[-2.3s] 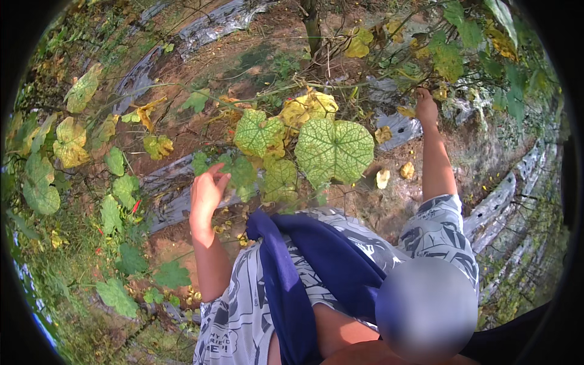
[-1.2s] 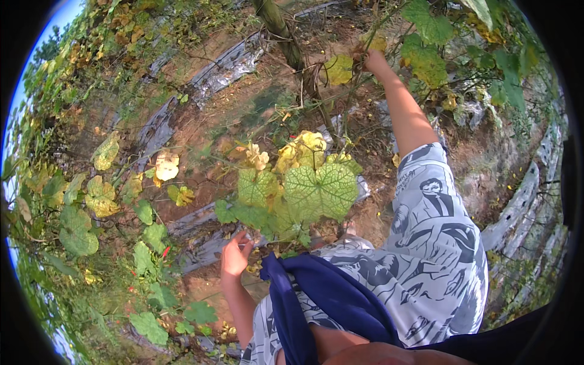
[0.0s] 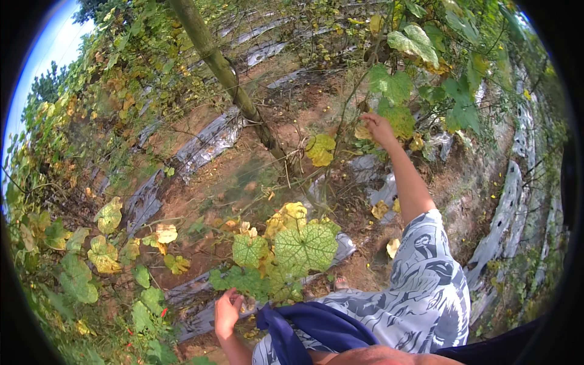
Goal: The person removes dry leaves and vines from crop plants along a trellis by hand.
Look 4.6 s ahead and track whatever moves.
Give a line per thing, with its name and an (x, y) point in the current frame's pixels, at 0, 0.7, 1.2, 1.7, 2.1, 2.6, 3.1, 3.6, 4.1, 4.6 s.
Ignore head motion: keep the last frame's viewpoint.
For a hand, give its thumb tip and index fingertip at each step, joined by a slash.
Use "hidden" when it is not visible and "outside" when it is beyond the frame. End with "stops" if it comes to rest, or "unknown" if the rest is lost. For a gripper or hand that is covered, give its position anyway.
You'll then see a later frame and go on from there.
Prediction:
round yellow leaf: (320, 150) (320, 150) (312, 158) (349, 178) (360, 187) hidden hidden hidden hidden hidden
dry tan leaf: (165, 235) (165, 235) (165, 235) (165, 235) (178, 230) (202, 272) hidden hidden hidden hidden
large mottled yellow-green leaf: (103, 255) (103, 255) (103, 255) (103, 255) (103, 255) (103, 255) (103, 255) (95, 230) (112, 229) (103, 234)
left hand: (240, 299)/(232, 289) (240, 287)/(232, 276) (215, 297)/(209, 290) (149, 249)/(155, 242) (170, 216)/(169, 212) (193, 257)/(183, 245) (206, 272)/(195, 260) (195, 278)/(184, 270) (196, 280)/(188, 274) (200, 278)/(190, 270)
right hand: (365, 119)/(361, 118) (321, 145)/(319, 127) (332, 133)/(325, 137) (361, 159)/(361, 156) (369, 159)/(367, 158) (370, 159)/(366, 156) (188, 289)/(181, 286) (128, 217)/(128, 209) (132, 215)/(132, 210) (123, 214)/(111, 217)

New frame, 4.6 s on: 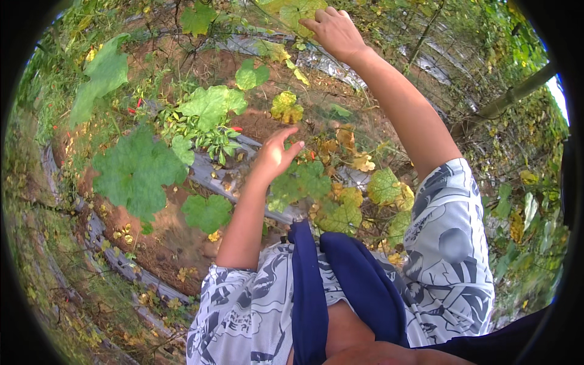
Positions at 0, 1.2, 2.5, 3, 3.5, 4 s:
large mottled yellow-green leaf: (297, 13) (370, 74) hidden hidden hidden hidden
left hand: (300, 143)/(294, 127) (295, 119)/(294, 106) (279, 148)/(286, 144) (279, 163)/(277, 165) (332, 164)/(328, 153) (339, 180)/(340, 167)
right hand: (316, 28)/(304, 15) (333, 180)/(312, 162) (363, 120)/(359, 120) (360, 163)/(360, 166) (371, 160)/(372, 164) (383, 192)/(383, 188)

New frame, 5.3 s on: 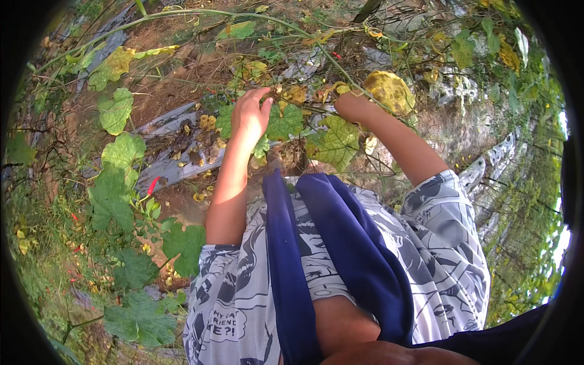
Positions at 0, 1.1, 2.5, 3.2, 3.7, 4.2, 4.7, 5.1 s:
large yellow leaf with brown spots: (390, 92) (390, 92) (390, 92) (390, 92) (390, 92) (390, 92) (352, 93) (357, 85)
left hand: (268, 97)/(265, 87) (257, 142)/(248, 132) (242, 170)/(233, 158) (243, 159)/(232, 144) (236, 172)/(226, 158) (239, 165)/(230, 150) (289, 132)/(287, 111) (335, 119)/(336, 105)
right hand: (344, 111)/(346, 111) (329, 96)/(328, 90) (296, 107)/(295, 105) (272, 100)/(272, 101) (282, 112)/(281, 113) (286, 98)/(284, 97) (336, 78)/(327, 83) (366, 87)/(367, 85)

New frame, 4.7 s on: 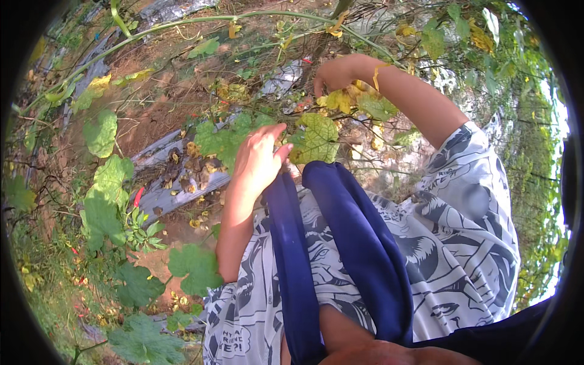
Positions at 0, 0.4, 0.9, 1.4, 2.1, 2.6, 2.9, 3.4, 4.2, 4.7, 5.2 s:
large yellow leaf with brown spots: (342, 99) (346, 90) (350, 80) (411, 181) hidden hidden hidden hidden hidden hidden hidden
veined yellow-green leaf: (315, 139) (315, 139) (324, 154) (298, 145) (261, 132) (190, 130) (213, 204) hidden hidden hidden hidden
left hand: (287, 144)/(282, 124) (328, 127)/(327, 113) (328, 148)/(319, 138) (298, 163)/(296, 158) (260, 106)/(242, 99) (177, 86)/(152, 82) (149, 138)/(134, 131) (142, 75)/(144, 79) (458, 259)/(464, 253) (444, 222)/(446, 220) (441, 233)/(446, 232)
right hand: (324, 87)/(315, 92) (352, 91)/(353, 90) (349, 105)/(349, 105) (367, 191)/(351, 193) (405, 162)/(409, 148) (349, 172)/(346, 157) (361, 190)/(362, 176) (351, 189)/(352, 177) (455, 320)/(459, 315) (433, 313)/(437, 309) outside

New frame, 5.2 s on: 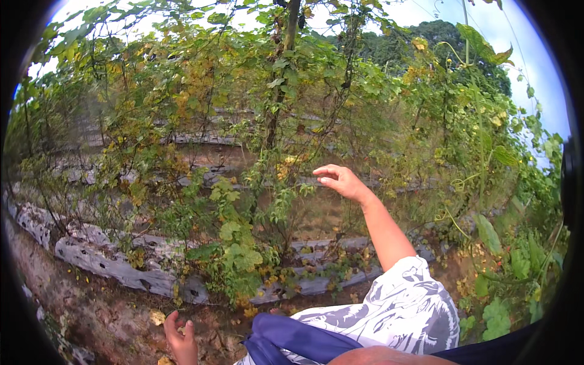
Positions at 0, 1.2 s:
left hand: (187, 324)/(176, 314) (201, 299)/(188, 291)
right hand: (322, 181)/(315, 174) (347, 94)/(346, 92)

